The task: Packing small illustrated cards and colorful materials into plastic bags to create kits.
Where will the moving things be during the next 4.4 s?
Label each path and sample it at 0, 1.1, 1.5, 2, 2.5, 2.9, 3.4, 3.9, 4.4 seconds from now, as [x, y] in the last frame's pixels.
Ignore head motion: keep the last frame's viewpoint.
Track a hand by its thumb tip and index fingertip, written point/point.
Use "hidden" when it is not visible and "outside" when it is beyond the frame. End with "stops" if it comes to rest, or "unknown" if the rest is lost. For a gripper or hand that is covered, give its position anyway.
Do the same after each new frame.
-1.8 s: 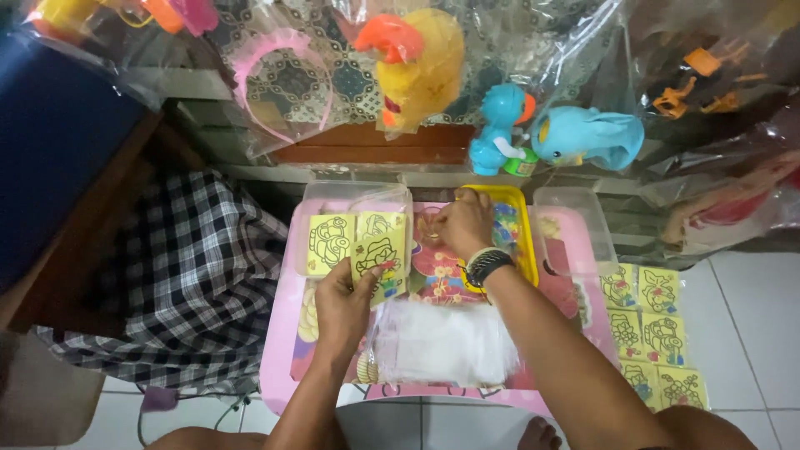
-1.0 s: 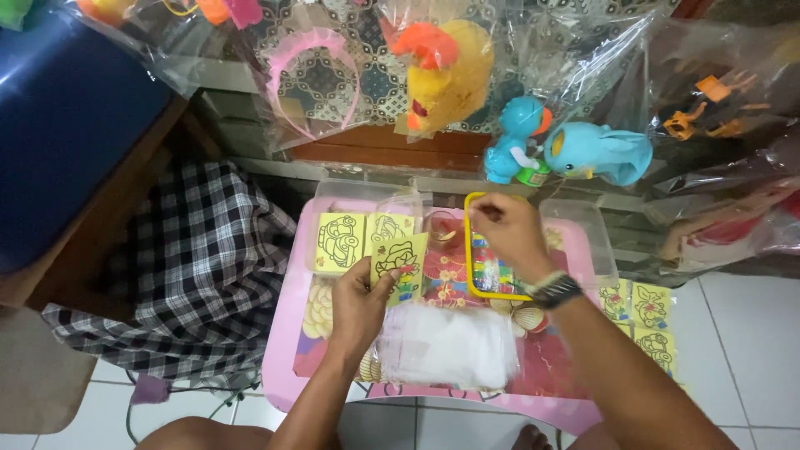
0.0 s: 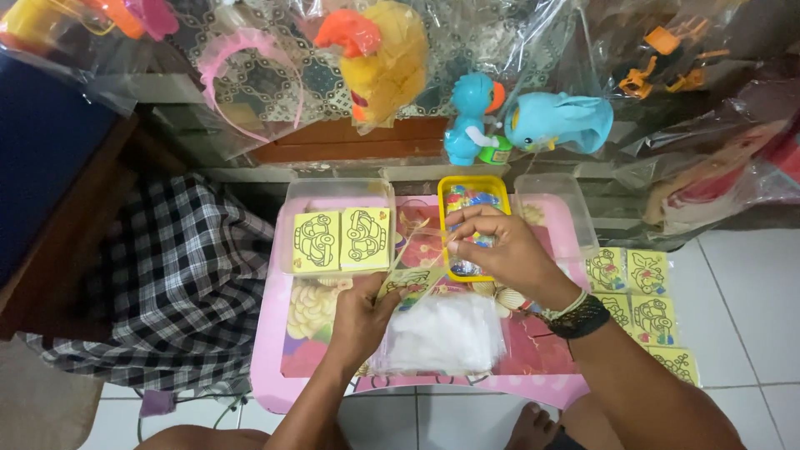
bagged yellow flower card kit: [412, 281] [414, 292] [411, 289] [411, 295] [416, 293] [425, 293] [434, 285] [431, 279] [429, 279]
left hand: [403, 294]/[403, 285] [412, 300]/[412, 290] [407, 296]/[404, 289] [386, 274]/[398, 273] [402, 278]/[404, 258] [410, 267]/[420, 249] [420, 264]/[428, 240] [419, 265]/[430, 244] [416, 266]/[413, 256]
right hand: [451, 252]/[450, 245] [438, 261]/[435, 265] [438, 252]/[448, 206] [435, 258]/[431, 267] [446, 240]/[438, 257] [461, 239]/[460, 258] [466, 268]/[470, 229] [471, 267]/[467, 246] [460, 265]/[461, 260]

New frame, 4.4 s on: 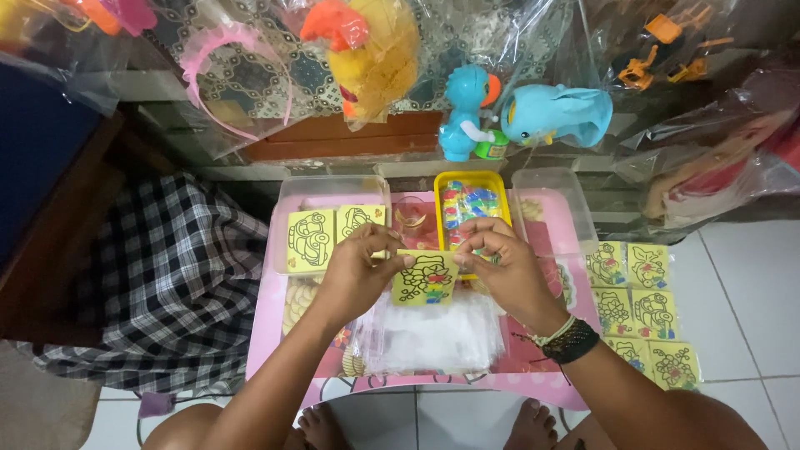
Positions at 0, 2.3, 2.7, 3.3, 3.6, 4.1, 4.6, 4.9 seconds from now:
bagged yellow flower card kit: [424, 278] [613, 311] [622, 309] stops
clear plastic bag: hidden hidden hidden [425, 329] [414, 332] [409, 326] [402, 300] [412, 298]
right hand: [454, 261]/[455, 256] [635, 302]/[631, 301] [648, 291]/[646, 282] [444, 328]/[443, 300] [430, 347]/[428, 300] [442, 296]/[432, 297] [419, 298]/[417, 300] [425, 281]/[424, 276]

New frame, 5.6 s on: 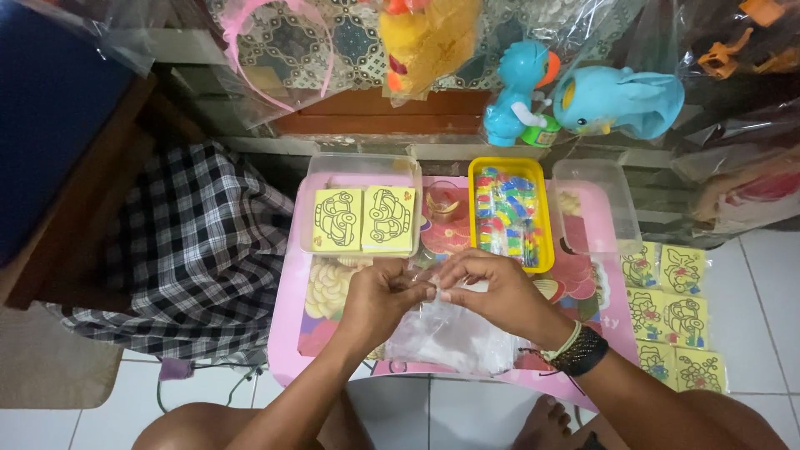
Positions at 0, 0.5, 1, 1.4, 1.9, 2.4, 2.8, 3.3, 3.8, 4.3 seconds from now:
yellow car card: [389, 219] [389, 219] [389, 219] [389, 219] [389, 219] [386, 229] [403, 193] [514, 191] [483, 228] [456, 265]
clear plastic bag: [435, 306] [428, 314] [438, 302] [437, 287] [414, 324] [421, 326] [419, 327] [427, 302] [435, 300] [442, 285]
left hand: [429, 295]/[424, 280] [429, 293]/[431, 280] [416, 273]/[438, 276] [435, 296]/[439, 287] [409, 314]/[418, 311] [401, 327]/[413, 325] [409, 322]/[417, 315] [431, 290]/[436, 281] [437, 290]/[444, 275] [439, 292]/[439, 283]
right hand: [446, 296]/[440, 281] [469, 291]/[446, 284] [448, 289]/[459, 298] [450, 292]/[454, 292] [410, 218]/[408, 207] [398, 223]/[391, 198] [423, 177]/[423, 176] [558, 188]/[561, 194] [534, 217]/[529, 216] [495, 250]/[489, 246]

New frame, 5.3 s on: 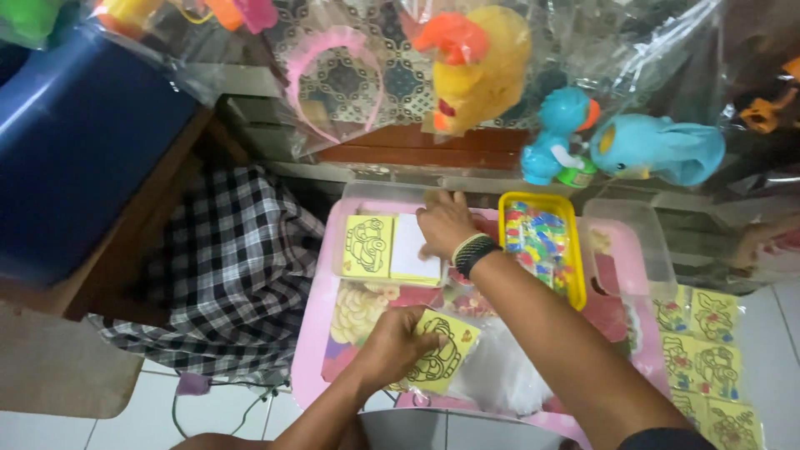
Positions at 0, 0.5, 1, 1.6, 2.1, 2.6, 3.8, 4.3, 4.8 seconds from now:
yellow car card: [438, 351] [436, 350] [438, 350] [453, 324] [448, 324] [442, 313] [437, 313] [454, 310] [458, 313]
clear plastic bag: [441, 351] [440, 349] [443, 349] [455, 321] [454, 315] [447, 304] [441, 304] [458, 306] [461, 308]
colorful paint packet: hidden hidden hidden hidden hidden hidden [530, 257] [511, 313] [495, 282]
left hand: [440, 343]/[443, 340] [438, 342]/[441, 342] [439, 342]/[441, 341] [461, 317]/[456, 317] [453, 312]/[452, 301] [446, 300]/[443, 289] [443, 301]/[441, 291] [451, 311]/[454, 296] [453, 312]/[457, 299]
right hand: [425, 253]/[426, 222] [429, 226]/[426, 217] [413, 253]/[419, 252] [481, 297]/[478, 282] [509, 281]/[505, 279] [517, 278]/[517, 264] [533, 265]/[535, 242] [509, 323]/[510, 322] [516, 269]/[511, 264]

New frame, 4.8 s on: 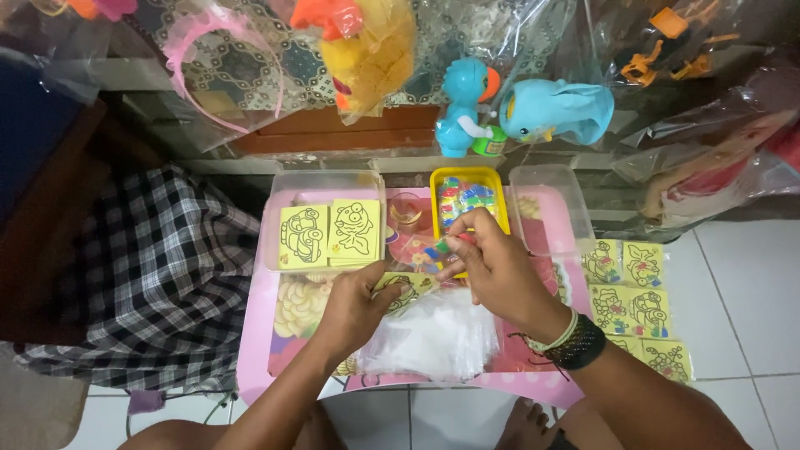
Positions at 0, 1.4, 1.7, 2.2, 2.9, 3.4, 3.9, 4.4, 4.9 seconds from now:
yellow car card: [405, 291] [370, 263] [350, 263] [346, 262] [392, 268] [413, 283] [419, 289] [421, 281] [436, 276]
clear plastic bag: [408, 286] [373, 258] [353, 258] [347, 254] [395, 259] [417, 273] [420, 276] [420, 268] [436, 264]
colorful paint packet: [434, 255] [379, 245] [363, 249] [356, 244] [402, 258] [429, 273] [425, 283] [425, 294] [436, 296]
thin wooden stick: hidden hidden hidden [416, 204] [466, 215] [440, 271] hidden hidden hidden
left hand: [400, 291]/[402, 277] [371, 262]/[371, 240] [349, 259]/[348, 240] [347, 257]/[347, 238] [388, 271]/[389, 253] [413, 285]/[414, 265] [421, 293]/[421, 257] [407, 252]/[422, 253] [412, 249]/[404, 210]
right hand: [452, 240]/[448, 236] [448, 199]/[444, 189] [413, 211]/[419, 202] [416, 208]/[418, 205] [491, 211]/[488, 203] [454, 263]/[449, 258] [455, 266]/[455, 270] [451, 262]/[462, 203] [476, 230]/[464, 241]

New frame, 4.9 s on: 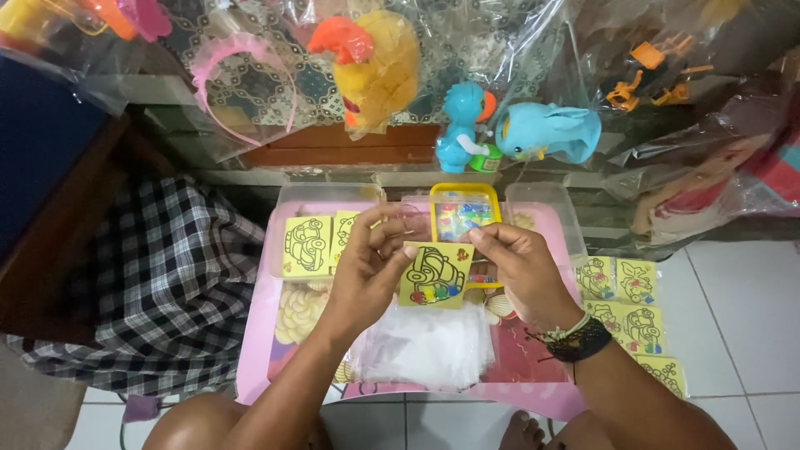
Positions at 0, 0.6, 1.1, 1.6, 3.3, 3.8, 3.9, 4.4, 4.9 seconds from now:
yellow car card: [435, 274] [422, 269] [417, 266] [420, 264] [631, 275] [602, 287] [599, 288] [602, 266] hidden
clear plastic bag: [435, 262] [422, 258] [417, 256] [420, 264] [631, 275] [602, 287] [599, 288] [602, 266] hidden
colorful paint packet: [435, 292] [424, 288] [421, 279] [423, 273] [630, 288] [601, 301] [598, 302] [604, 280] hidden
left hand: [413, 247]/[405, 210] [406, 247]/[413, 229] [401, 258]/[410, 235] [397, 257]/[399, 247] [455, 446]/[463, 442] outside outside [374, 299]/[378, 296] [404, 300]/[404, 297]
right hand: [474, 232]/[463, 243] [455, 257]/[457, 219] [451, 257]/[448, 234] [446, 253]/[450, 252] [654, 279]/[652, 277] [621, 283]/[618, 283] [619, 280]/[617, 281] [616, 286]/[617, 278] [544, 250]/[533, 222]

